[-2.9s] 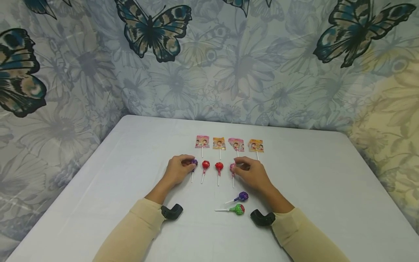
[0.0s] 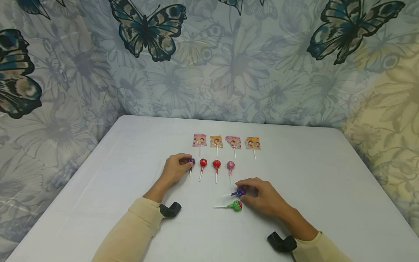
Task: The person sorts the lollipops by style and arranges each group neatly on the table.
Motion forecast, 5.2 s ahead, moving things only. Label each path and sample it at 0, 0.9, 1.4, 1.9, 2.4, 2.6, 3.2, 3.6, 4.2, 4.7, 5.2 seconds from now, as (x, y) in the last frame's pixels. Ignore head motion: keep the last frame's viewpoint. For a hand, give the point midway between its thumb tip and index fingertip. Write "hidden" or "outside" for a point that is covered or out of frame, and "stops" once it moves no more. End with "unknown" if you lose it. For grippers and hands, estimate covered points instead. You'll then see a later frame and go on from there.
round purple lollipop: (240, 193) (243, 184) (250, 180) (252, 172) (252, 163) (250, 161) (247, 163) (245, 165) stops
right hand: (245, 193) (248, 183) (254, 180) (256, 172) (258, 160) (256, 159) (252, 160) (251, 162) stops

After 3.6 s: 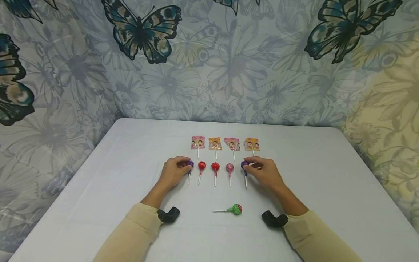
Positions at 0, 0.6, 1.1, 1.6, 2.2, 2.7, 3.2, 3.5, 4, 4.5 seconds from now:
right hand: (250, 164) (249, 167) (250, 168) (250, 167) (252, 164) (258, 164) (255, 176) (249, 183) (240, 198) (238, 209)

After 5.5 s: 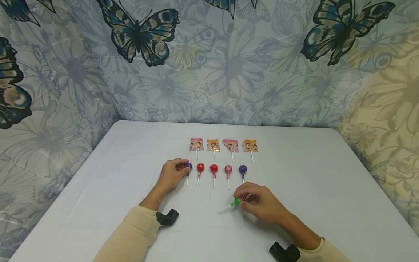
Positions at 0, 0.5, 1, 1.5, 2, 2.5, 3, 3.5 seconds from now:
round green and red lollipop: (239, 201) (243, 197) (246, 190) (252, 183) (260, 172) (261, 166) (259, 166) (257, 168)
right hand: (243, 202) (245, 197) (249, 190) (256, 184) (265, 171) (266, 164) (264, 162) (262, 165)

